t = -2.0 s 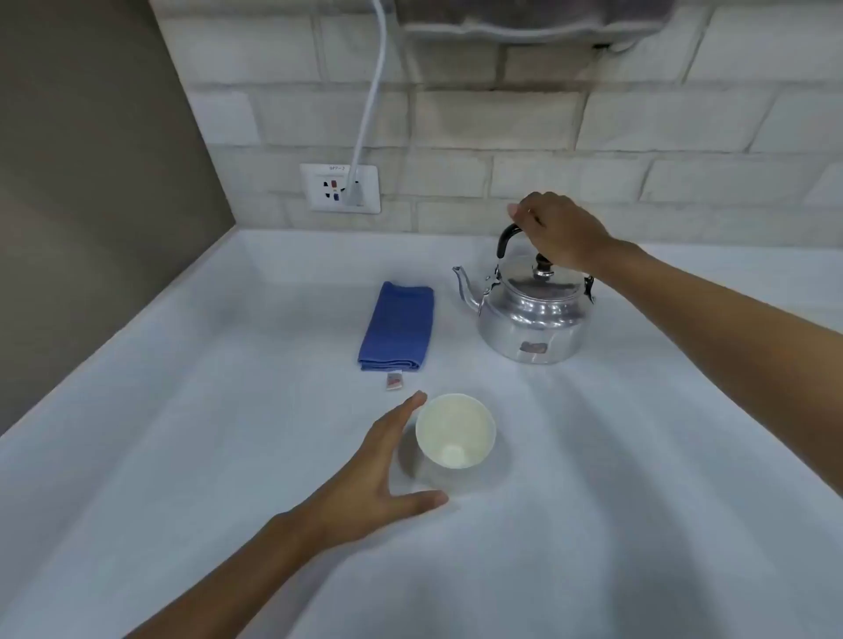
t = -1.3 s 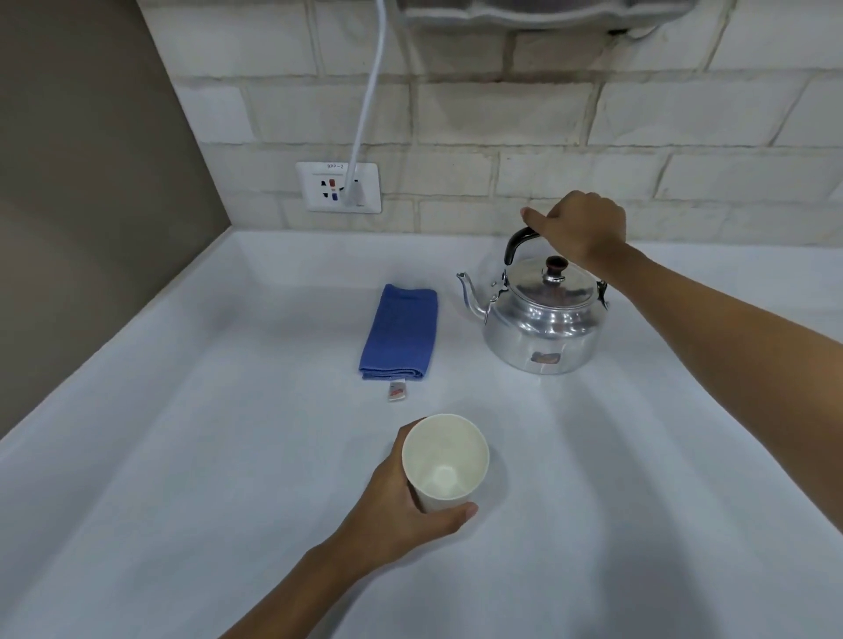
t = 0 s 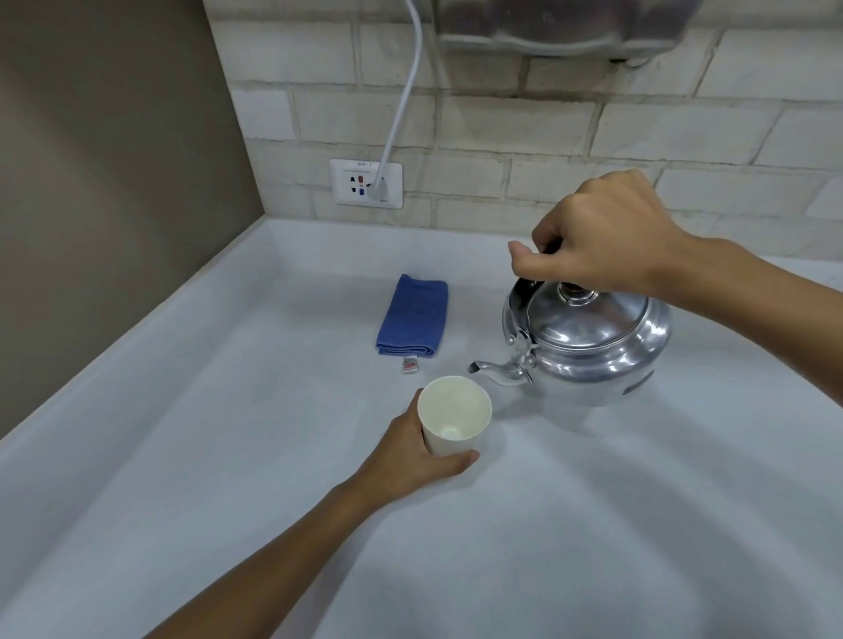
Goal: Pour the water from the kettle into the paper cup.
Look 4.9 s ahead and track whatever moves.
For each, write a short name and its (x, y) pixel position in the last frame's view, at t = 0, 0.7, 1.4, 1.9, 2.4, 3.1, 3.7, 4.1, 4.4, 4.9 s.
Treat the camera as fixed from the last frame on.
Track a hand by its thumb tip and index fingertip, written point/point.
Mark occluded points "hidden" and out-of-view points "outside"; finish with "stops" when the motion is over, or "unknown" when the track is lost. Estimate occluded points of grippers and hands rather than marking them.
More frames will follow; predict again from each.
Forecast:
silver kettle with black handle: (586, 341) (583, 337) (594, 331) (600, 327) (605, 325) (607, 323) (612, 321) (613, 322) (614, 322) (601, 339)
right hand: (520, 243)/(582, 255) (500, 246)/(568, 264) (505, 249)/(572, 262) (509, 248)/(578, 259) (515, 247)/(586, 258) (515, 242)/(589, 252) (516, 237)/(589, 248) (515, 239)/(588, 252) (521, 241)/(593, 253) (535, 229)/(603, 255)

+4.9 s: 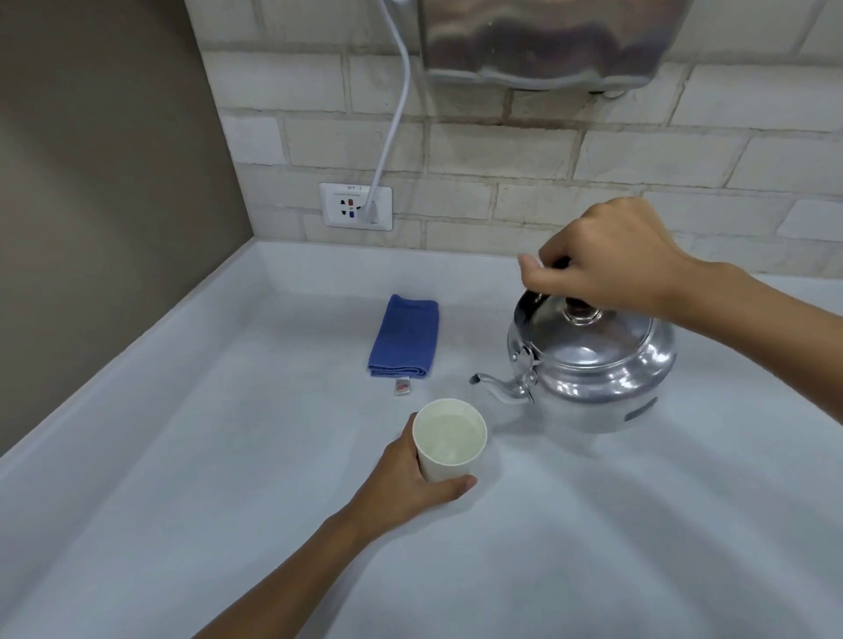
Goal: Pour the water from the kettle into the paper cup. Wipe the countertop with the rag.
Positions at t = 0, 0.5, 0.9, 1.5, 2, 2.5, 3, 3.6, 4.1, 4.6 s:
silver kettle with black handle: (591, 360) (540, 327) (533, 326) (524, 332) (533, 323) stops
folded blue rag: (404, 337) (404, 337) (404, 337) (404, 337) (404, 337) (406, 339) (394, 401) (353, 435) (341, 487) (320, 560)
left hand: (478, 480)/(455, 415) (479, 481)/(455, 416) (480, 480)/(454, 415) (477, 484)/(454, 415) (364, 440)/(365, 374) (433, 329)/(418, 307) (413, 404)/(438, 380) (378, 435)/(402, 405) (376, 477)/(381, 434) (358, 548)/(370, 497)
right hand: (525, 256)/(591, 280) (544, 222)/(576, 244) (533, 229)/(557, 248) (513, 267)/(525, 252) (502, 437)/(518, 397) (506, 436)/(519, 395) (504, 436)/(519, 396) (503, 439)/(516, 401) stops

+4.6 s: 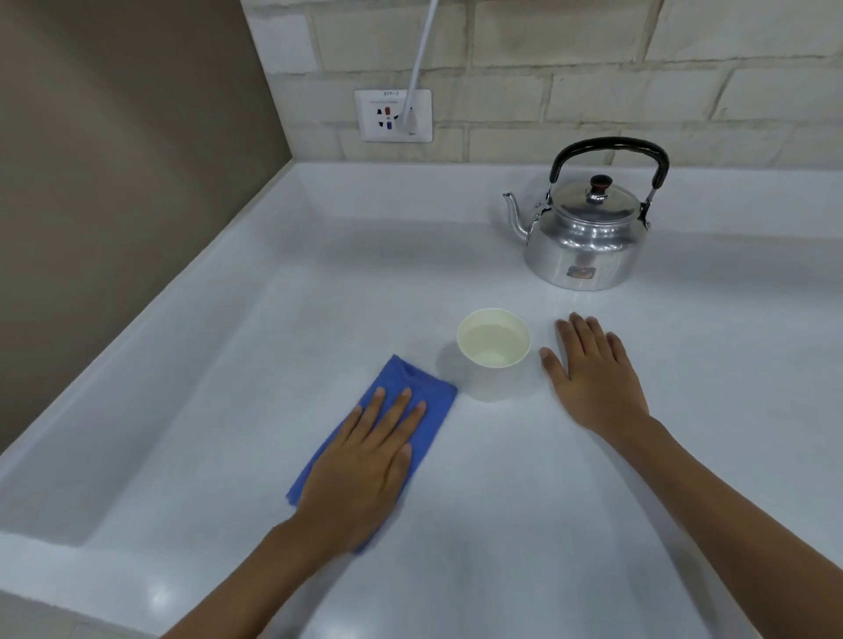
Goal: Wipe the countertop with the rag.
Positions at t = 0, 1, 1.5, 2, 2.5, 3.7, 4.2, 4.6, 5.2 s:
folded blue rag: (373, 448) (437, 517) (465, 523) (527, 530) (606, 467) (536, 332) (615, 351) (602, 415) (566, 480)
left hand: (406, 440)/(417, 399) (469, 504)/(470, 464) (388, 384)/(374, 345) stops
right hand: (548, 354)/(566, 322) (549, 352)/(566, 320) (517, 452)/(522, 398) (481, 493)/(519, 429) (570, 443)/(597, 403) (512, 327)/(494, 294) (594, 340)/(581, 304) (584, 400)/(573, 356) (538, 463)/(534, 409)

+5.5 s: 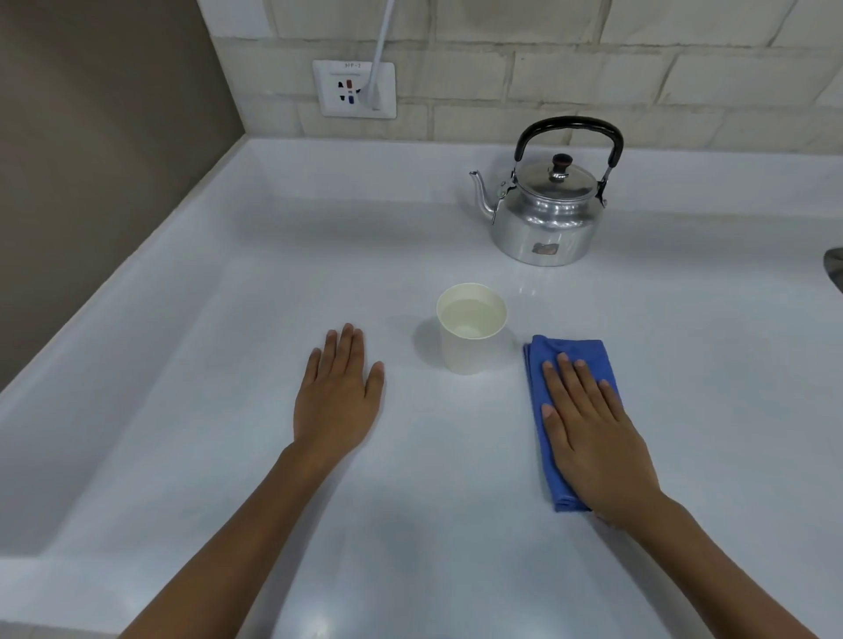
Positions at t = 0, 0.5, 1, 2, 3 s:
folded blue rag: (576, 420) (502, 476) (506, 474) (370, 365) (411, 236)
left hand: (373, 362)/(350, 323) (370, 363)/(349, 327) (541, 445)/(512, 388) (392, 344)/(392, 306) (435, 226)/(434, 203)
right hand: (552, 406)/(554, 359) (499, 417)/(498, 363) (530, 310)/(534, 283) stops

